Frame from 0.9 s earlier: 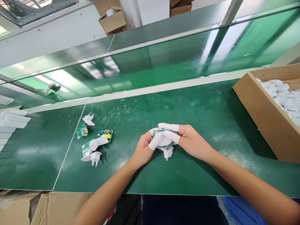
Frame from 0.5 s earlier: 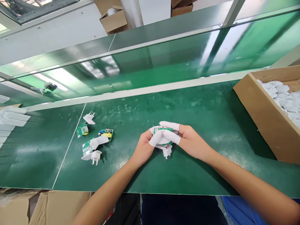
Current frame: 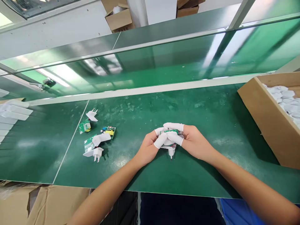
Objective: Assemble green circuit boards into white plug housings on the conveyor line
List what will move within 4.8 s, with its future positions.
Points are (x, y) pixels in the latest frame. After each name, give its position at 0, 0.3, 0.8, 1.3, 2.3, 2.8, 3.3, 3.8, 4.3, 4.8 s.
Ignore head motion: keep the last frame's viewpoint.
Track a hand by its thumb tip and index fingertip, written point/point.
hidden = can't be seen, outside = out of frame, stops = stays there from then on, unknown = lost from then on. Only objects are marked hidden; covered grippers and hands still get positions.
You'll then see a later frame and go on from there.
left hand: (167, 134)/(174, 131) (166, 133)/(171, 130) (167, 136)/(172, 130) (165, 140)/(173, 131) (165, 140)/(171, 129) (163, 136)/(171, 128) (164, 136)/(172, 128) (164, 133)/(169, 125) (162, 129)/(167, 123) (163, 132)/(167, 125)
right hand: (169, 135)/(161, 126) (167, 135)/(160, 126) (168, 139)/(159, 126) (168, 141)/(160, 127) (169, 142)/(161, 124) (172, 140)/(161, 130) (171, 138)/(161, 128) (173, 135)/(163, 120) (171, 138)/(162, 120) (166, 141)/(161, 122)

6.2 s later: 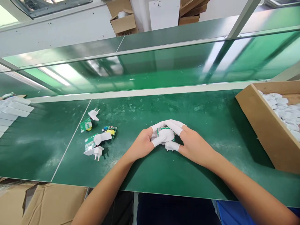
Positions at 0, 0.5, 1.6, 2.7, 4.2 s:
green circuit board with white plug: (166, 136) (166, 135) (166, 136) (161, 138) (163, 140)
left hand: (168, 137)/(169, 122) (169, 140)/(167, 121) (166, 143)/(167, 122) (170, 144)/(167, 128) (166, 139)/(161, 117)
right hand: (170, 142)/(164, 123) (168, 143)/(163, 122) (171, 145)/(171, 138) (167, 148)/(161, 132) (170, 147)/(160, 134)

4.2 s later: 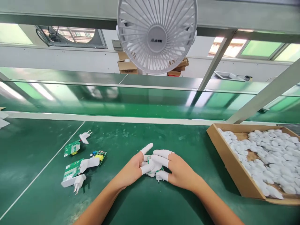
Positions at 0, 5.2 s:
green circuit board with white plug: (153, 166) (140, 96)
right hand: (159, 173)/(151, 160) (152, 174)/(155, 167)

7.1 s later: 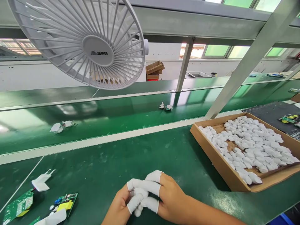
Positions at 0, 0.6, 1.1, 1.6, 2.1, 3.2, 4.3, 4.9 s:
green circuit board with white plug: (63, 207) (63, 207) (63, 207) (63, 207) (63, 207) (63, 207) (63, 207) (115, 184)
left hand: (146, 196)/(145, 192) (145, 190)/(149, 188) (148, 204)/(150, 187) (147, 193)/(146, 187) (145, 193)/(148, 180) (147, 196)/(147, 211) (108, 199)/(106, 177) (114, 195)/(116, 179)
right hand: (143, 202)/(136, 184) (145, 200)/(137, 186) (153, 196)/(137, 200) (144, 199)/(140, 182) (150, 186)/(147, 191) (144, 192)/(149, 198) (149, 188)/(148, 177) (147, 185)/(145, 169)

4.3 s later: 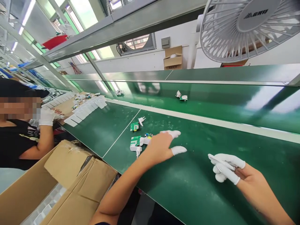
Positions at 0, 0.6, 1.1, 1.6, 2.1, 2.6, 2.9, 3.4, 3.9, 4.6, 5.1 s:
green circuit board with white plug: (148, 138) (178, 146) (219, 163) (222, 191) (224, 163) (221, 159) (222, 161) (219, 160) (215, 161) (220, 167) (207, 154)
left hand: (183, 149)/(178, 136) (181, 151)/(181, 142) (223, 162)/(223, 151) (227, 170)/(219, 181) (219, 160)/(215, 159) (216, 155)/(217, 153) (216, 157)/(218, 154) (221, 164)/(220, 152) (223, 165)/(218, 155) (231, 185)/(230, 151) (216, 160)/(215, 142)
right hand: (218, 166)/(214, 158) (220, 162)/(213, 150) (245, 158)/(236, 145) (230, 168)/(231, 151) (233, 162)/(230, 146) (234, 162)/(229, 152) (236, 161)/(229, 149) (233, 162)/(224, 154) (231, 162)/(223, 154) (234, 160)/(233, 158) (228, 172)/(215, 157)

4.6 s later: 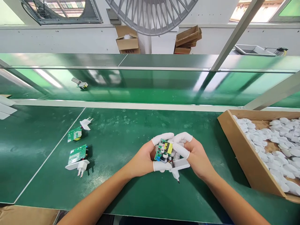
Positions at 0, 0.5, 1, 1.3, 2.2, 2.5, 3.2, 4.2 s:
green circuit board with white plug: (166, 153) (156, 144) (161, 149) (164, 152) (161, 147) stops
left hand: (172, 169)/(172, 136) (159, 151)/(161, 130) (167, 161)/(168, 138) (173, 168)/(171, 142) (170, 160)/(166, 136) (172, 161)/(167, 136) (171, 159)/(166, 135) (170, 163)/(166, 131)
right hand: (174, 145)/(175, 142) (173, 154)/(161, 147) (172, 154)/(167, 149) (175, 154)/(169, 154) (175, 152)/(166, 147) (175, 150)/(166, 146) (172, 149)/(166, 145) (175, 150)/(168, 148)

